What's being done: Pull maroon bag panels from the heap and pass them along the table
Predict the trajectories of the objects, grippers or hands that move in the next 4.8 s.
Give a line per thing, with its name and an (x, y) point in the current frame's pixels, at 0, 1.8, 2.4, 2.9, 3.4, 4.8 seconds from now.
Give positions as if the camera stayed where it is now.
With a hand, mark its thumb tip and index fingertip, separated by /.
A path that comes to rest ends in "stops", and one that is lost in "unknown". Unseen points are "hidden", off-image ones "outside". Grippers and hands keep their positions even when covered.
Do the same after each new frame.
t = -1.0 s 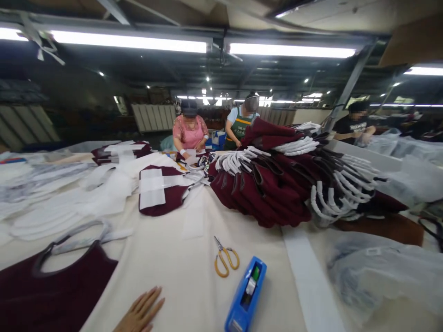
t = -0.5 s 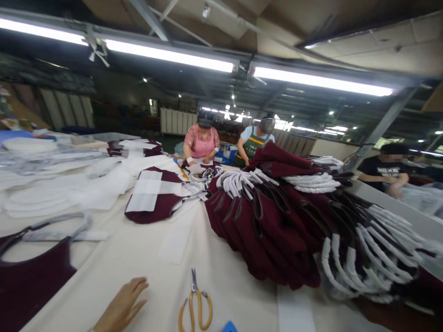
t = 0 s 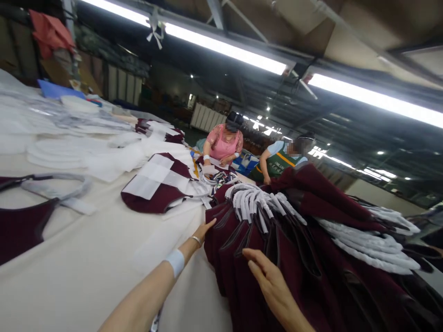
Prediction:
large heap of maroon bags with white-wrapped handles: (273, 258) (291, 227) (289, 223) (275, 227) (283, 224) (294, 234)
left hand: (217, 218)/(219, 224) (273, 241)/(270, 221) (304, 269)/(300, 239) (255, 262)/(261, 248) (249, 279)/(246, 259) (233, 260)/(235, 252)

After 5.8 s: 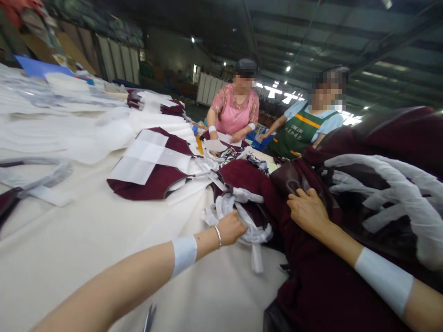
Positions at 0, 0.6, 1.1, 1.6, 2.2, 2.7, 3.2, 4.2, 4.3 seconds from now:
small stack of maroon bags with white-wrapped handles: (246, 196) (228, 188) (227, 193) stops
large heap of maroon bags with white-wrapped handles: (360, 231) (353, 226) (327, 223) (339, 221) (314, 187) (341, 207) (338, 205) (295, 189) (299, 192)
left hand: (238, 231)/(240, 231) (174, 177)/(182, 181) (198, 269)/(208, 251) (193, 285)/(206, 263) (189, 270)/(198, 256) (134, 265)/(140, 245) stops
right hand: (293, 204)/(294, 209) (292, 207)/(294, 212) (291, 210)/(293, 215) (283, 209)/(283, 213) (277, 209)/(268, 210) (270, 207)/(266, 210) (268, 208)/(265, 210) stops

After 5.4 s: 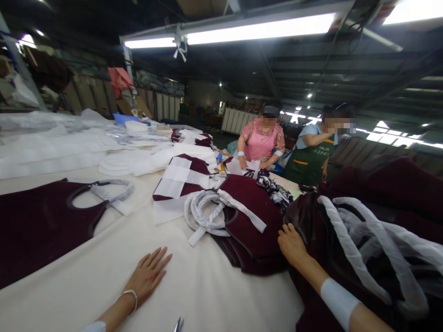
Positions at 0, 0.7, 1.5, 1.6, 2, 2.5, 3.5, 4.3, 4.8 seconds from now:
small stack of maroon bags with white-wrapped handles: (244, 219) (244, 219) (244, 219) (244, 219) (249, 221) (249, 220) (240, 226) (196, 169) (187, 156)
large heap of maroon bags with white-wrapped handles: (360, 249) (332, 231) (343, 246) (341, 246) (338, 242) (333, 232) (321, 235) (319, 233) (315, 229)
left hand: (164, 270)/(171, 255) (164, 271)/(172, 255) (229, 235)/(225, 231) unknown

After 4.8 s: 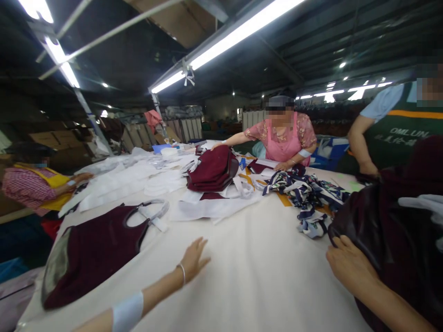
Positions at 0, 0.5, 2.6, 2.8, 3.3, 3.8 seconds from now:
large heap of maroon bags with white-wrapped handles: (395, 244) outside (319, 316) stops
left hand: (207, 258)/(208, 241) (219, 322)/(224, 293) (218, 328)/(220, 295) (218, 330)/(220, 296) outside/(182, 319) outside

